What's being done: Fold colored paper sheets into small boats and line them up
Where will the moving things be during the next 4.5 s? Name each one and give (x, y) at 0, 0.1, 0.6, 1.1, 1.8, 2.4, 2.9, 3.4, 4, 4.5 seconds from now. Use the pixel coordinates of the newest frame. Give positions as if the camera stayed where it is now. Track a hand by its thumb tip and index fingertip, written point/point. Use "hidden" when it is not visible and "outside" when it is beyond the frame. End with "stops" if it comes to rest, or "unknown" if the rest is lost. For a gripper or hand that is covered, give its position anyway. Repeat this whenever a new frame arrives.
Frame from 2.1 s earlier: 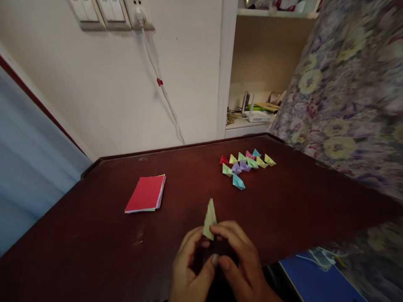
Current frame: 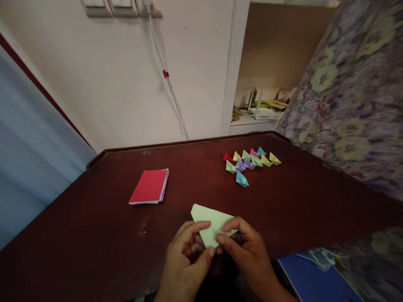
light green folded paper: (213, 224) (213, 224) (212, 223) (214, 224) (213, 235) (214, 238) (215, 246) (214, 251) (218, 246) (217, 241)
left hand: (217, 248)/(214, 228) (216, 247)/(214, 228) (212, 241)/(209, 223) (213, 242)/(204, 219) (201, 233)/(196, 217) (203, 236)/(198, 222) (202, 242)/(207, 231) (205, 248)/(210, 232) (207, 246)/(207, 237) (207, 236)/(205, 238)
right hand: (217, 235)/(223, 236) (218, 233)/(224, 229) (229, 223)/(227, 206) (219, 229)/(223, 213) (222, 238)/(219, 221) (221, 243)/(217, 224) (221, 245)/(211, 239) (224, 252)/(216, 255) (227, 248)/(229, 247) (226, 238)/(228, 239)

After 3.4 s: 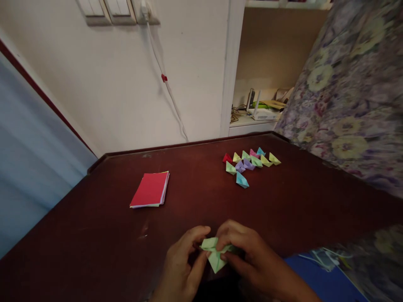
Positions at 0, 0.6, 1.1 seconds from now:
light green folded paper: (215, 253) (218, 248) (218, 242)
left hand: (206, 250)/(210, 234) (207, 248)/(208, 239) (207, 238)/(206, 240)
right hand: (225, 254)/(217, 257) (228, 250)/(230, 249) (226, 239)/(229, 240)

